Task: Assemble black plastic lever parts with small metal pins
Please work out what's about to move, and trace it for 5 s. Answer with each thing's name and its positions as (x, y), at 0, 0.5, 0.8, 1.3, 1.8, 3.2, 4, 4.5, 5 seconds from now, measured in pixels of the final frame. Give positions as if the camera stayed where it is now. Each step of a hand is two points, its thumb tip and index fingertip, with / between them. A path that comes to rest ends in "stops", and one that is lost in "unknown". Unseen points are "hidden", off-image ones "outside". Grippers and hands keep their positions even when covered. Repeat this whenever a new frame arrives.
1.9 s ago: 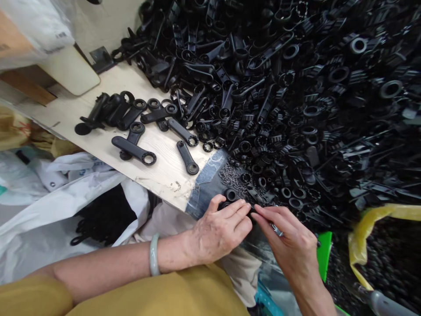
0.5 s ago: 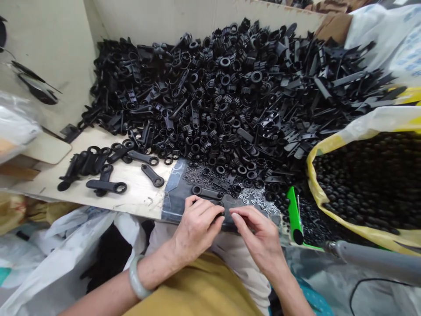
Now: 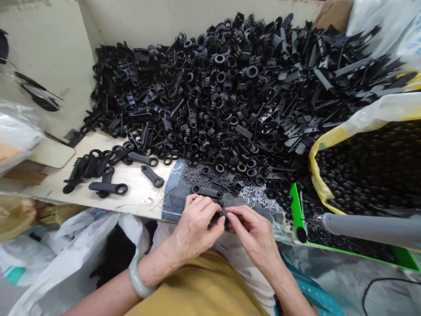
black plastic lever: (216, 219) (214, 223) (213, 222) hidden hidden hidden hidden (203, 216) (203, 216)
left hand: (221, 213)/(221, 215) (218, 221)/(229, 214) (216, 220)/(220, 200) (211, 207)/(217, 206) (211, 210)/(217, 208) (212, 207)/(217, 208) (212, 210)/(216, 212) (182, 165)/(188, 164) (190, 162)/(190, 163)
right hand: (229, 215)/(223, 212) (228, 217)/(221, 215) (228, 220)/(226, 213) (221, 204)/(218, 204) (218, 202)/(218, 205) (222, 205)/(214, 205) (220, 206)/(216, 207) (220, 206)/(211, 200) (236, 212)/(225, 202)

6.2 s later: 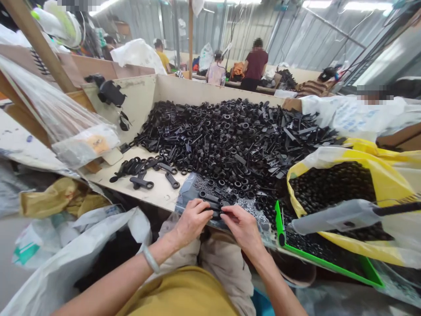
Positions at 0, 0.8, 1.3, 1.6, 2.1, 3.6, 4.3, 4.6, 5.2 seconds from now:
gray electric screwdriver: (335, 217) (335, 217) (335, 217) (335, 217) (335, 217) (264, 174) (223, 149) (217, 150) (215, 150)
black plastic lever: (212, 216) (212, 209) (211, 208) (212, 209) (214, 206) stops
left hand: (210, 214)/(215, 214) (208, 212)/(212, 212) (208, 212)/(213, 212) (208, 214)/(213, 213) (207, 210)/(212, 211) (216, 203)/(225, 188) (217, 200)/(222, 195) (221, 201)/(223, 197) (222, 200)/(221, 204)
right hand: (223, 214)/(220, 211) (223, 211)/(221, 210) (222, 210)/(220, 210) (219, 207)/(222, 214) (224, 214)/(224, 208) (262, 194)/(268, 195) (243, 174)/(246, 174) (236, 174)/(240, 174) (230, 176)/(236, 178)

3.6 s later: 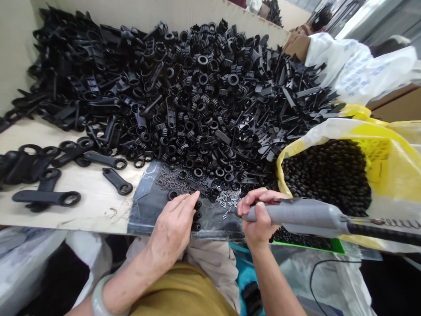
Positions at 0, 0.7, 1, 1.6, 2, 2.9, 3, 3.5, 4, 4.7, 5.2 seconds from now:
gray electric screwdriver: (299, 216) (277, 199) (268, 199) (265, 199) (278, 207) (304, 223) (306, 229) (286, 236) (281, 230) (269, 221) (267, 217)
left hand: (190, 210)/(203, 190) (192, 206)/(199, 198) (197, 208)/(200, 201) (198, 206)/(197, 211) (198, 204)/(196, 210) (194, 204)/(200, 199) (193, 210)/(198, 206) (203, 217)/(203, 214) (195, 217)/(197, 213) (199, 216)/(198, 219) (201, 217)/(197, 218)
right hand: (257, 200)/(265, 200) (238, 191)/(241, 186) (225, 187)/(230, 185) (212, 189)/(222, 191) unknown

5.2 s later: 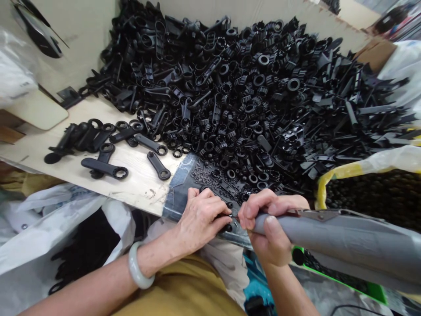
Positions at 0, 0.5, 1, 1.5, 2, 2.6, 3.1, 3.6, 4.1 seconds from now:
gray electric screwdriver: (332, 240) (335, 239) (318, 235) (390, 300) (383, 298) (377, 290) (372, 283) (377, 285) (391, 294)
left hand: (233, 218)/(228, 218) (231, 218)/(226, 218) (222, 214)/(231, 213) (232, 234)/(230, 224) (234, 232)/(232, 223) stops
right hand: (267, 214)/(277, 214) (271, 216)/(282, 219) (263, 214)/(276, 216) (305, 253)/(314, 248) (299, 257)/(303, 252) (300, 252)/(306, 247) (293, 247)/(301, 242) (296, 245)/(304, 242) (304, 251)/(311, 246)

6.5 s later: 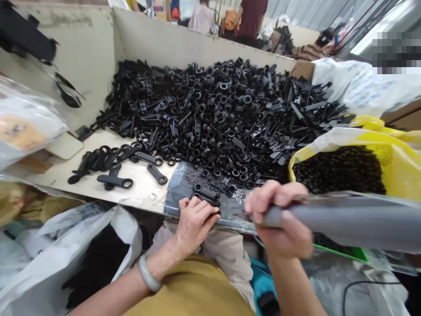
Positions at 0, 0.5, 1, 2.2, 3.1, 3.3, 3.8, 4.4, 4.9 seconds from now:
gray electric screwdriver: (342, 221) hidden hidden hidden (333, 224) stops
black plastic lever: (157, 174) (157, 174) (157, 174) hidden (206, 192) stops
black plastic lever: (114, 181) (114, 181) (114, 181) (151, 171) (200, 201) (206, 199) stops
black plastic lever: (112, 175) (112, 175) (112, 175) (112, 175) (188, 222) (198, 219) (199, 211) (204, 212) (207, 214)
left hand: (218, 215)/(217, 215) (218, 205)/(218, 209) (84, 266)/(88, 245) (148, 181)/(145, 180) (191, 214)/(179, 208) (201, 210)/(189, 209) (191, 213)/(197, 200) (206, 210)/(214, 195) (209, 181)/(217, 178)

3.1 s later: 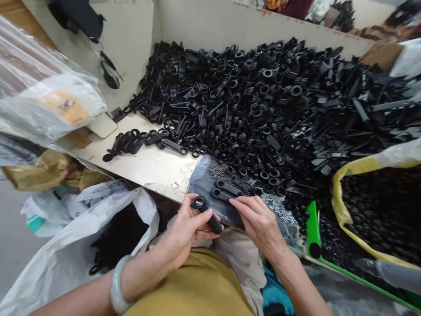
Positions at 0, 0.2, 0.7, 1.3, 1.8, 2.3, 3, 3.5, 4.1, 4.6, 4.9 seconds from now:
black plastic lever: (208, 215) (218, 214) (220, 206) (224, 208) (228, 210) stops
small black round cap: hidden hidden hidden hidden (261, 177) (269, 192) (245, 189) (241, 189) hidden hidden hidden
left hand: (218, 209)/(202, 199) (228, 207)/(212, 203) (215, 207)/(223, 196) (229, 206)/(239, 193) (238, 177)/(247, 175) (232, 201)/(240, 197) (231, 202)/(239, 197) (232, 203)/(240, 197) (220, 162)/(223, 161) (240, 190)/(242, 183) (239, 191)/(238, 187)
right hand: (243, 209)/(229, 203) (234, 227)/(231, 212) (237, 213)/(230, 208) (258, 172)/(252, 170) (263, 178)/(260, 173) (272, 189)/(262, 186) (248, 194)/(243, 187) (245, 192)/(238, 190) (247, 191)/(239, 185) (251, 167)/(248, 168) (258, 178)/(255, 175)

